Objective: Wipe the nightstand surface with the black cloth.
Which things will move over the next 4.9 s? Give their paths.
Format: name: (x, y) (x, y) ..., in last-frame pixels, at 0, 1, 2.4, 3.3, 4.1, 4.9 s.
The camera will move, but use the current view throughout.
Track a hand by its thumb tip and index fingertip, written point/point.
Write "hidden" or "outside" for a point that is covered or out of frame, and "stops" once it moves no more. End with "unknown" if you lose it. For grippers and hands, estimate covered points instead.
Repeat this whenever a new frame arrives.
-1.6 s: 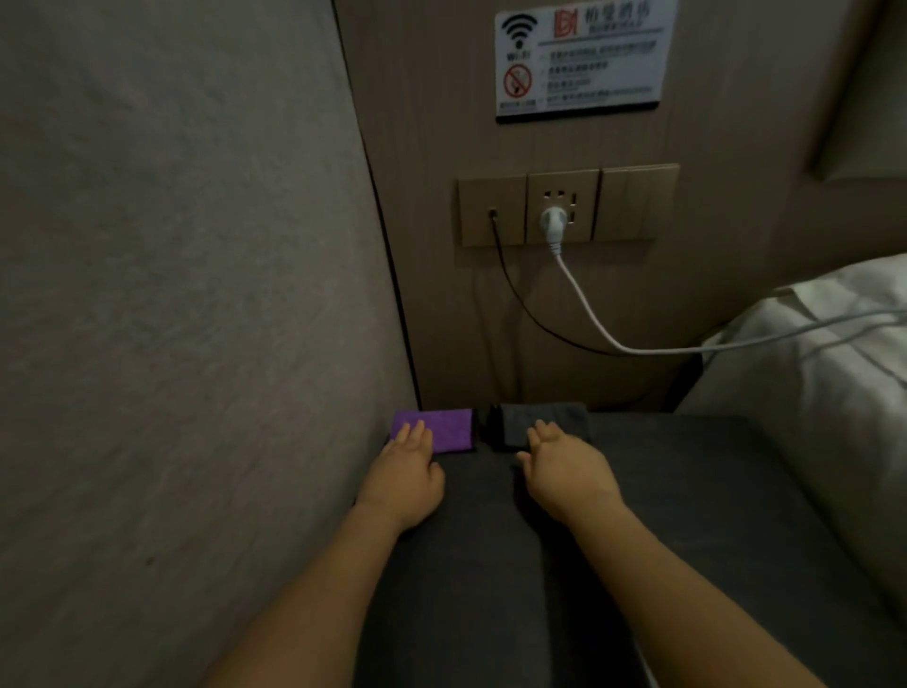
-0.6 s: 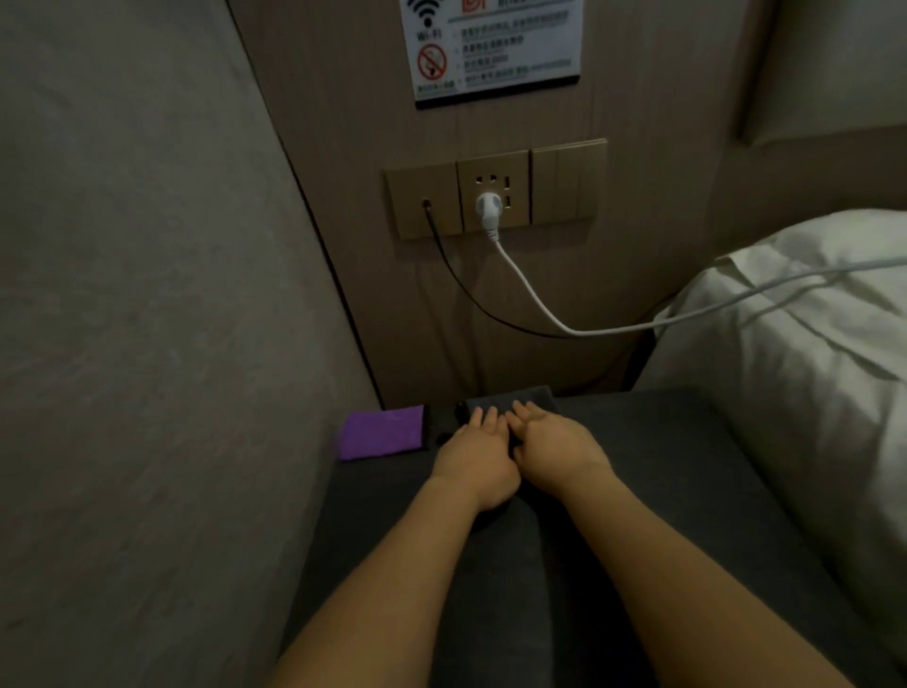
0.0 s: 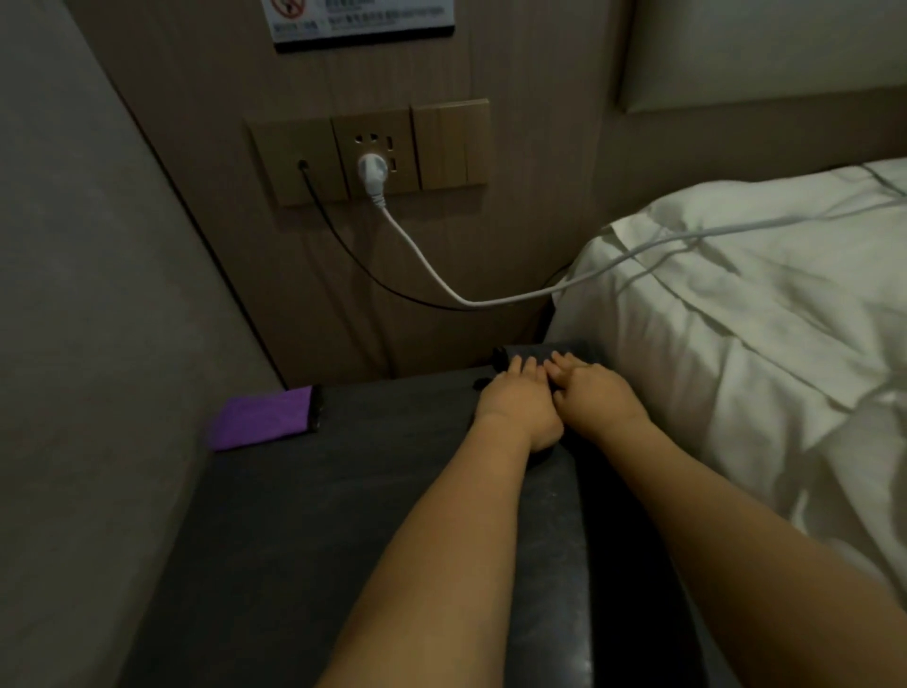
black cloth: (547, 365) (402, 437) (511, 451) (612, 478) (208, 534) (414, 539)
left hand: (547, 404)/(538, 355) (389, 495)/(394, 420) (513, 515)/(499, 435) (600, 559)/(591, 462) (208, 634)/(206, 526) (412, 660)/(408, 525)
right hand: (555, 385)/(542, 346) (398, 460)/(401, 416) (536, 488)/(504, 426) (622, 520)/(600, 456) (200, 579)/(204, 516) (429, 575)/(408, 511)

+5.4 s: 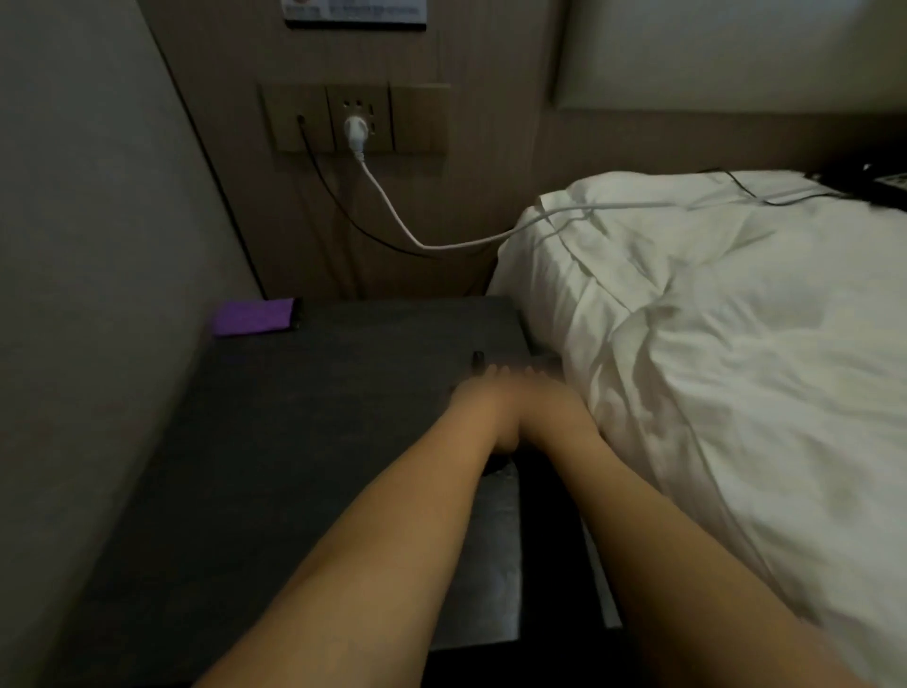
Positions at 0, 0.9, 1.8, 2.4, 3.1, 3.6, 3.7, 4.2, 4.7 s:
black cloth: (522, 370) (399, 401) (195, 451) (322, 436) (522, 415) (528, 461) (518, 465) (199, 476) (162, 512)
left hand: (506, 432)/(517, 368) (382, 453)/(398, 394) (179, 524)/(187, 445) (311, 504)/(316, 425) (500, 465)/(513, 404) (506, 521)/(516, 452) (496, 521)/(506, 455) (181, 540)/(192, 465) (150, 600)/(156, 506)
right hand: (523, 397)/(517, 361) (395, 438)/(398, 394) (190, 495)/(189, 441) (340, 468)/(322, 419) (524, 444)/(518, 401) (530, 505)/(522, 455) (514, 508)/(510, 456) (188, 514)/(197, 469) (159, 556)/(164, 501)

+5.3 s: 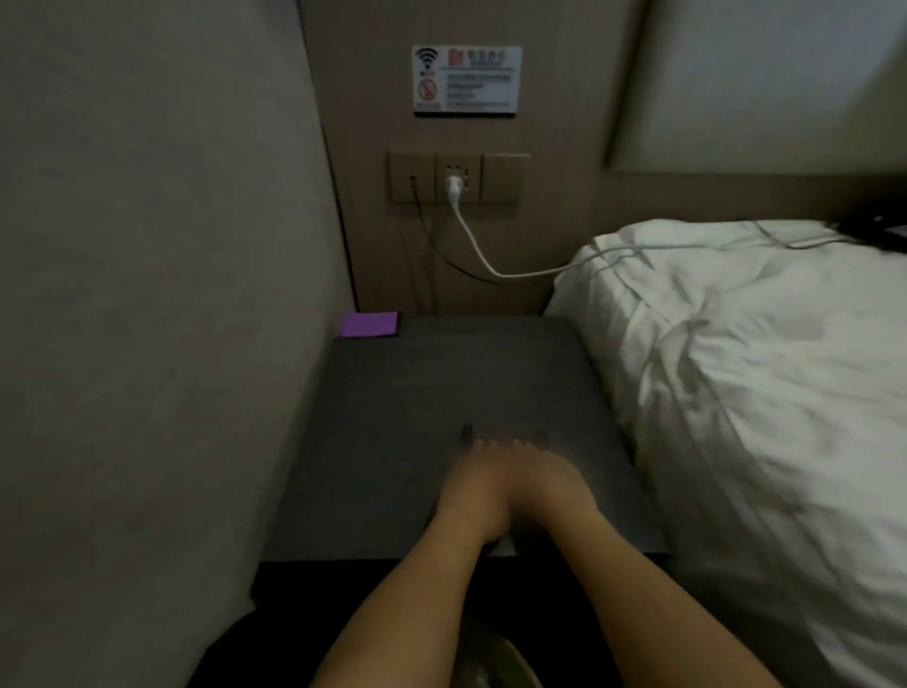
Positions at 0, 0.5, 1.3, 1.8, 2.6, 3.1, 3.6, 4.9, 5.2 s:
black cloth: (506, 441) (596, 439) (599, 477) (560, 473) (299, 485) (362, 499) (591, 482) (453, 496) (331, 506)
left hand: (497, 496)/(499, 436) (584, 487)/(588, 433) (584, 533)/(589, 470) (543, 525)/(552, 465) (302, 558)/(295, 487) (357, 560)/(359, 493) (586, 542)/(582, 475) (437, 555)/(451, 486) (325, 575)/(326, 499)
right hand: (520, 473)/(502, 435) (599, 467)/(590, 432) (604, 504)/(596, 469) (562, 506)/(561, 472) (300, 515)/(301, 485) (371, 532)/(360, 490) (606, 520)/(587, 472) (454, 533)/(453, 489) (332, 538)/(333, 501)

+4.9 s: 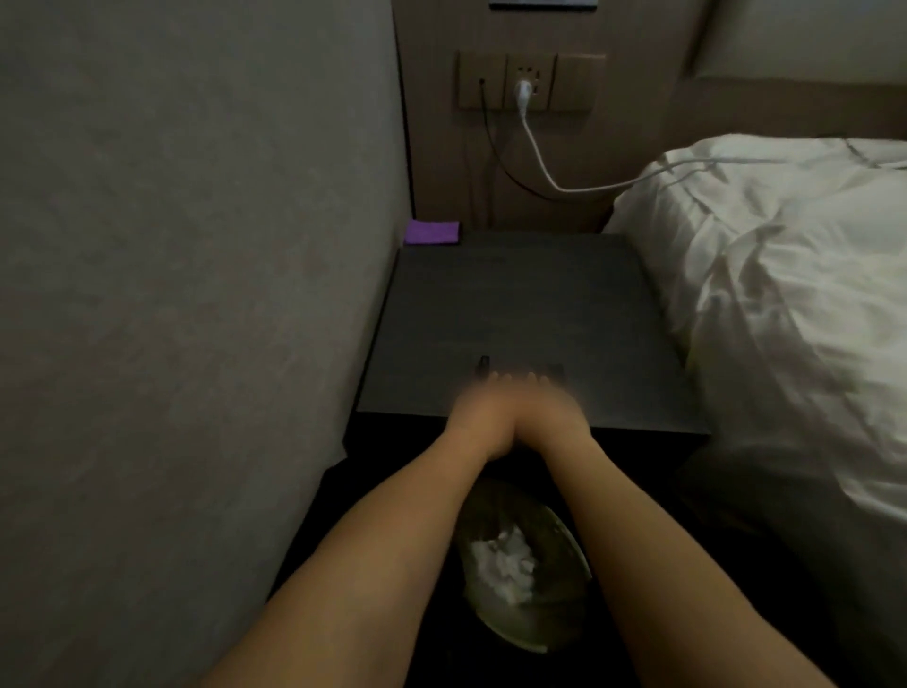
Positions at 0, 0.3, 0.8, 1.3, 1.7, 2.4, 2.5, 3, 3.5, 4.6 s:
black cloth: (522, 374) (417, 374) (387, 386) (443, 396) (577, 404) (645, 367) (643, 353) (585, 288) (482, 252) (438, 252)
left hand: (507, 418)/(521, 366) (414, 424)/(413, 368) (387, 433)/(380, 384) (442, 440)/(438, 388) (572, 449)/(575, 395) (636, 423)/(641, 362) (630, 406)/(635, 350) (577, 324)/(581, 285) (471, 286)/(476, 250) (426, 284)/(429, 249)
right hand: (522, 404)/(520, 372) (419, 397)/(416, 372) (392, 416)/(388, 386) (446, 425)/(438, 392) (581, 432)/(570, 399) (647, 389)/(641, 366) (639, 375)/(635, 354) (584, 304)/(584, 287) (477, 269)/(480, 252) (442, 272)/(434, 249)

